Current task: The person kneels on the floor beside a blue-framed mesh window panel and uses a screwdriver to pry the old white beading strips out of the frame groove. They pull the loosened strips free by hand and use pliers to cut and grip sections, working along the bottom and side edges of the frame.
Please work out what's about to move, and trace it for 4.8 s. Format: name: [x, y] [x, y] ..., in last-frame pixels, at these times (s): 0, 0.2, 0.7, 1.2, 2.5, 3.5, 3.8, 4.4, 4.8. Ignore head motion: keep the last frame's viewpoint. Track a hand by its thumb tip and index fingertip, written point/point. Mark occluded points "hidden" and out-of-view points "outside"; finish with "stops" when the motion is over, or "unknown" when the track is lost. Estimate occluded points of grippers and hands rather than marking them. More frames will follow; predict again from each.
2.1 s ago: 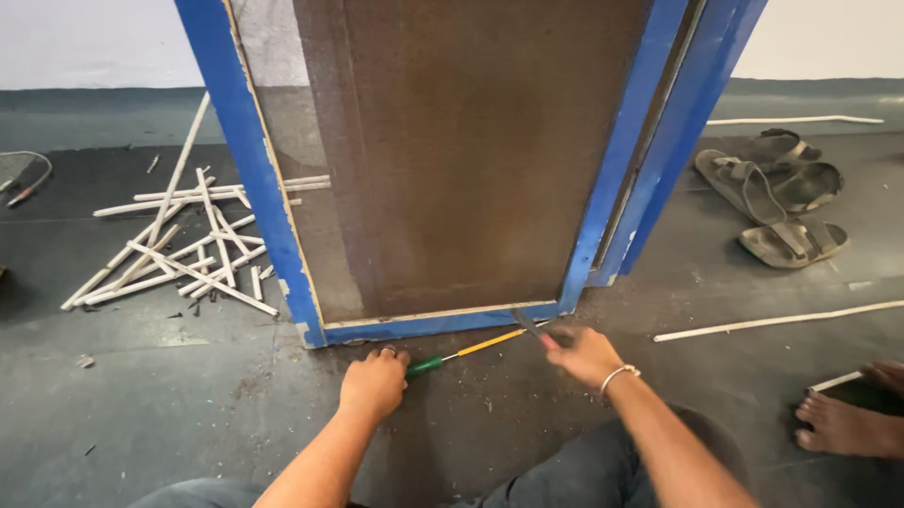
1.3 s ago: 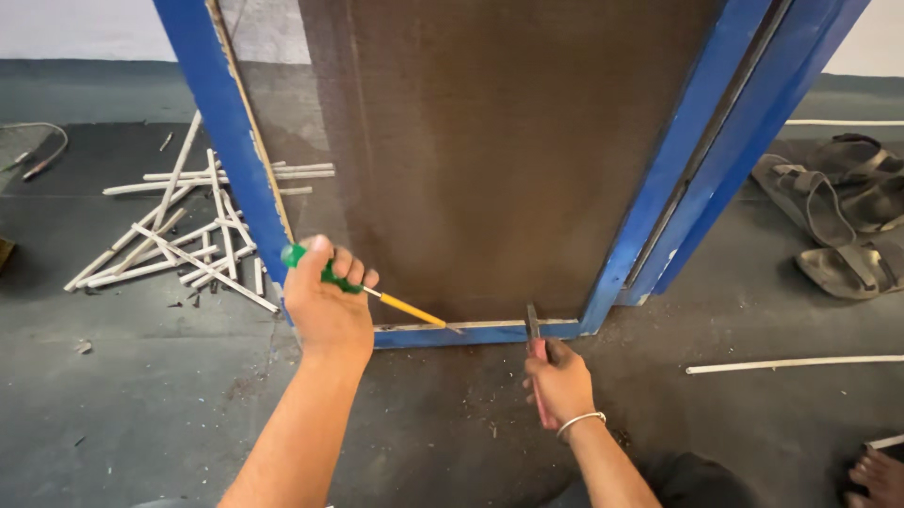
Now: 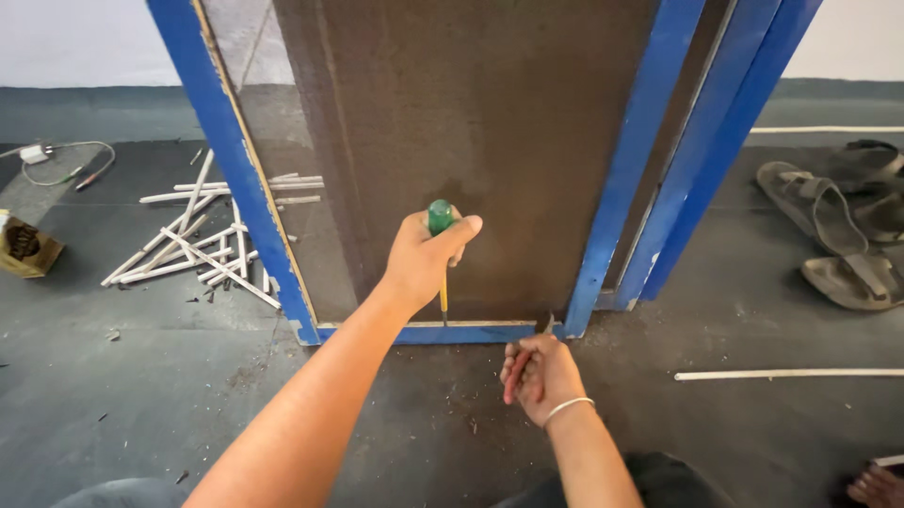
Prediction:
green-handled screwdriver with yellow shaft: [444, 268] [450, 264] [441, 253] [447, 228] [453, 242] [424, 249] [415, 287] [427, 235] [428, 244]
red-handled pliers: [527, 358] [548, 333] [471, 160] [449, 137] [478, 192] [530, 392] stops
blue-framed mesh window panel: [435, 169] [435, 169] [435, 169] [435, 169] [435, 169] [461, 172] [460, 173] [464, 177] [462, 187]
left hand: [472, 219]/[457, 243] [488, 209]/[472, 231] [482, 207]/[471, 223] [477, 205]/[474, 214] [483, 206]/[481, 212] [332, 330]/[301, 318] [329, 333]/[293, 323] [331, 334]/[320, 329] [327, 341]/[322, 324]
right hand: [523, 344]/[516, 346] [536, 330]/[531, 316] [523, 172]/[515, 148] [496, 168]/[501, 145] [535, 199]/[540, 178] [419, 181]/[424, 184] [421, 254]/[426, 258] [421, 159]/[430, 168] [431, 177]/[439, 185]

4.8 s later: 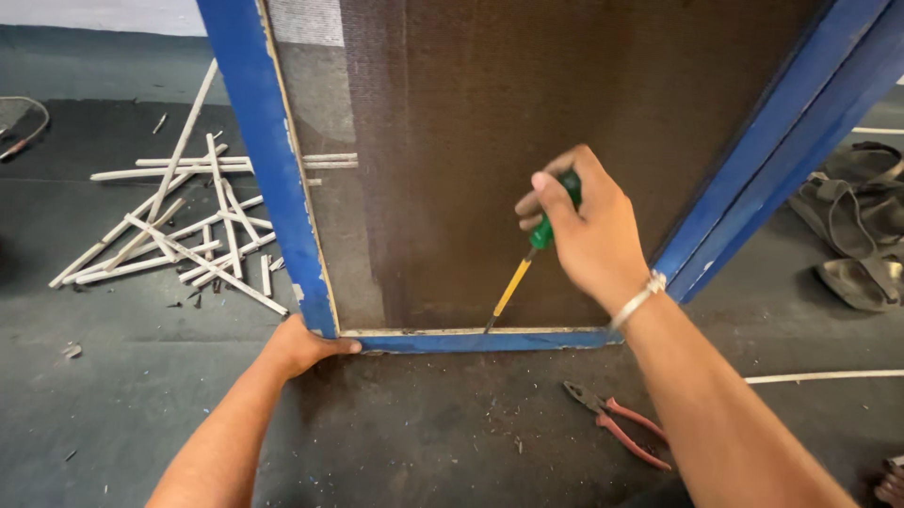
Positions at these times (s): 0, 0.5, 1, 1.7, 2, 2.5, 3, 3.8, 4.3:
green-handled screwdriver with yellow shaft: [530, 257] [531, 298] [509, 447] [616, 366] [577, 397] [586, 380] [624, 356] [622, 336] [623, 329]
blue-framed mesh window panel: [501, 176] [507, 182] [507, 184] [504, 175] [508, 157] [502, 165] [511, 169] stops
left hand: [354, 349]/[342, 328] [358, 346]/[342, 329] [358, 346]/[339, 330] [359, 339]/[336, 329] [360, 337]/[343, 323] stops
right hand: [540, 178]/[543, 187] [556, 262]/[557, 263] [502, 506]/[501, 484] [697, 426]/[666, 369] [609, 423]/[620, 403] [649, 415]/[635, 378] [697, 388]/[670, 349] [705, 361]/[680, 329] [705, 355]/[672, 316]

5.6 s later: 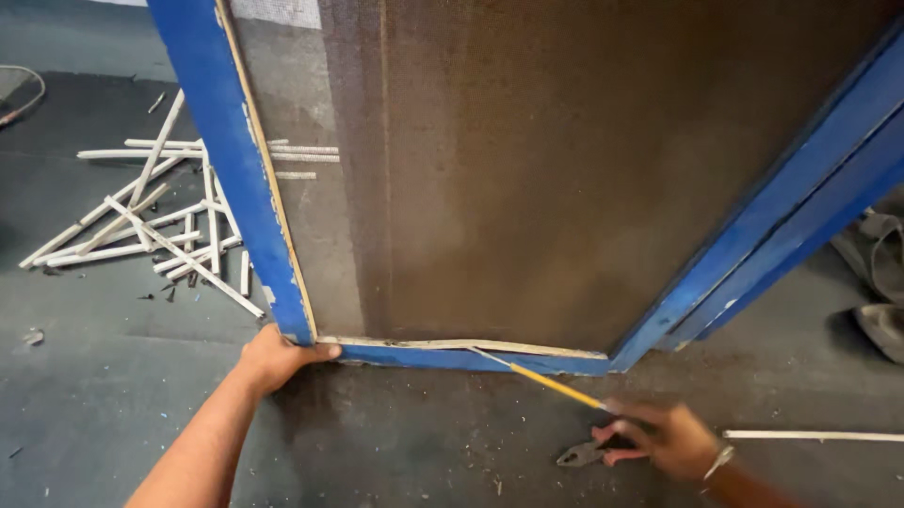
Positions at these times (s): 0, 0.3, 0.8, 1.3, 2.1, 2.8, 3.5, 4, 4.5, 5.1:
green-handled screwdriver with yellow shaft: [572, 392] [581, 359] [582, 352] [568, 363] [561, 366] [552, 365] [535, 342] [534, 343] [532, 346] [391, 308]
blue-framed mesh window panel: [501, 183] [504, 181] [507, 180] [519, 170] [513, 177] [509, 178] [502, 174] [517, 174] [520, 172] [540, 154]
white beading strip: [494, 344] [497, 344] [500, 341] [498, 344] [496, 343] [498, 341] [513, 317] [523, 322] [524, 322] [399, 314]
right hand: [617, 420]/[599, 394] [632, 384]/[616, 356] [630, 362]/[628, 349] [602, 371]/[603, 351] [621, 395]/[592, 364] [612, 387]/[584, 357] [587, 362]/[560, 341] [585, 367]/[554, 338] [595, 361]/[549, 337] [401, 270]/[406, 264]

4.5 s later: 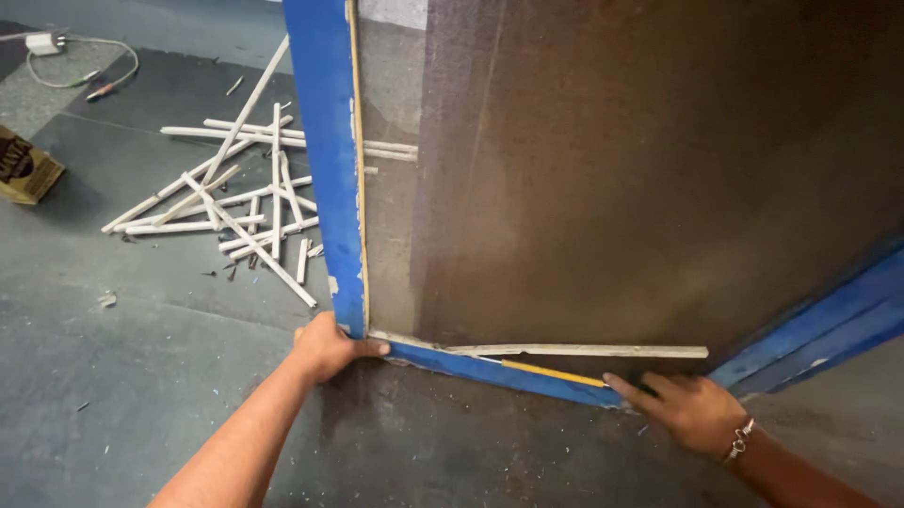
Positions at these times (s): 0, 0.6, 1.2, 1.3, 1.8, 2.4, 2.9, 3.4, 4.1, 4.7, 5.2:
green-handled screwdriver with yellow shaft: [582, 380] [460, 340] [786, 365] outside [869, 308] [867, 300] [872, 296] [873, 293] [567, 332] [623, 433] [584, 415]
blue-framed mesh window panel: [593, 198] [618, 181] [619, 151] [615, 144] [577, 156] [589, 165] [600, 177] [597, 190] [586, 204] [513, 255] [504, 258]
white beading strip: [572, 350] [453, 334] [535, 285] [537, 283] [509, 253] [324, 348] [566, 417] [457, 326] outside hidden hidden
left hand: [383, 352]/[368, 331] [386, 347]/[374, 326] [410, 355]/[364, 349] [477, 354]/[427, 349] [516, 284]/[475, 307] [294, 338]/[321, 350] [526, 428]/[529, 416] [455, 373]/[461, 357] [374, 346]/[342, 317] [356, 368]/[329, 345] [354, 369]/[328, 344]
right hand: [650, 406]/[603, 373] [475, 302]/[480, 295] [810, 447]/[858, 461] [842, 405]/[849, 433] [742, 339]/[753, 354] [742, 336]/[769, 343] [744, 337]/[772, 341] [741, 336]/[770, 339] [640, 387]/[651, 381] [691, 465]/[676, 427] [643, 433]/[633, 415]

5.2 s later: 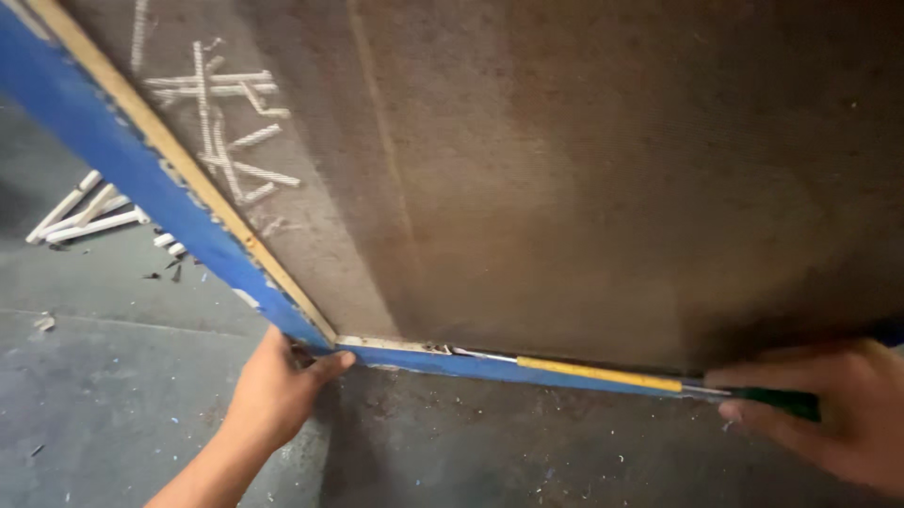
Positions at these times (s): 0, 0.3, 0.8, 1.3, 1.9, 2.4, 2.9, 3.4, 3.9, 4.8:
green-handled screwdriver with yellow shaft: [643, 381] [637, 374] [632, 352] [632, 363] [629, 364] [635, 353] [478, 372] [636, 352] [622, 361] [564, 397]
blue-framed mesh window panel: [523, 190] [541, 177] [600, 142] [615, 123] [647, 88] [613, 111] [669, 72] [611, 109] [647, 85] [721, 77]
left hand: [346, 356]/[315, 328] [348, 354]/[322, 316] [351, 349]/[323, 300] [359, 348]/[314, 298] [365, 346]/[320, 312] [365, 359]/[355, 327] [370, 357]/[359, 333] [369, 359]/[357, 332] [374, 359]/[364, 334] [392, 359]/[374, 323]
right hand: [726, 404]/[710, 379] [718, 397]/[705, 376] [707, 379]/[695, 360] [713, 384]/[699, 355] [743, 434]/[700, 379] [745, 398]/[696, 347] [578, 418]/[603, 393] [734, 392]/[685, 350] [523, 456]/[528, 418] [676, 439]/[664, 397]

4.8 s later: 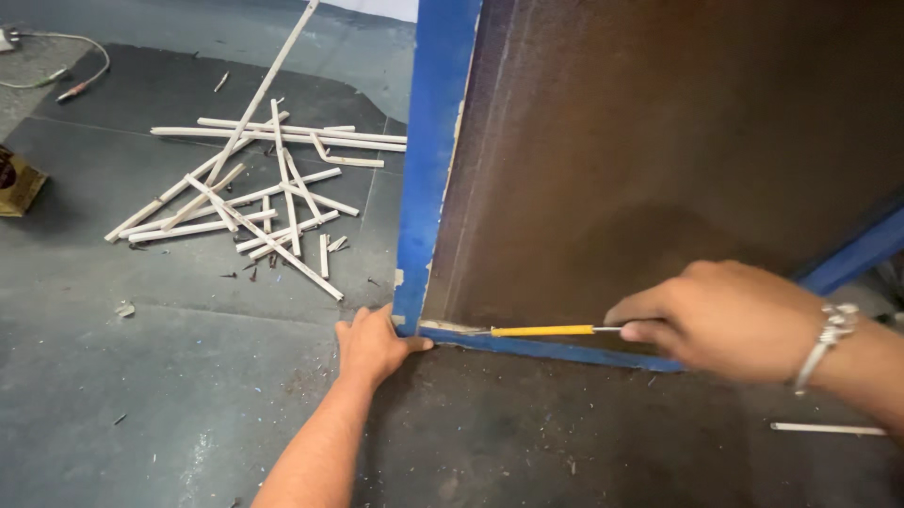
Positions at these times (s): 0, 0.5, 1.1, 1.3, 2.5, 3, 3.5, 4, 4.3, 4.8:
green-handled screwdriver with yellow shaft: [579, 330] [541, 319] [512, 269] [503, 253] [509, 252] [508, 224] [558, 412] [539, 418] hidden hidden
blue-framed mesh window panel: [636, 181] [645, 175] [661, 186] stops
left hand: [427, 347]/[409, 323] [431, 346]/[411, 317] [522, 283]/[521, 268] [517, 269]/[522, 274] [531, 250]/[532, 260] [508, 241]/[515, 251] [528, 398]/[546, 383] [530, 430]/[544, 419] [522, 303]/[527, 306] [518, 282]/[516, 295]
right hand: [636, 333]/[625, 328] [594, 329]/[587, 322] [412, 243]/[439, 225] [453, 109]/[492, 62] [428, 125]/[469, 142] [519, 230]/[538, 171] [573, 461]/[588, 390] [569, 466]/[572, 441] [522, 283]/[524, 273] [523, 245]/[523, 243]

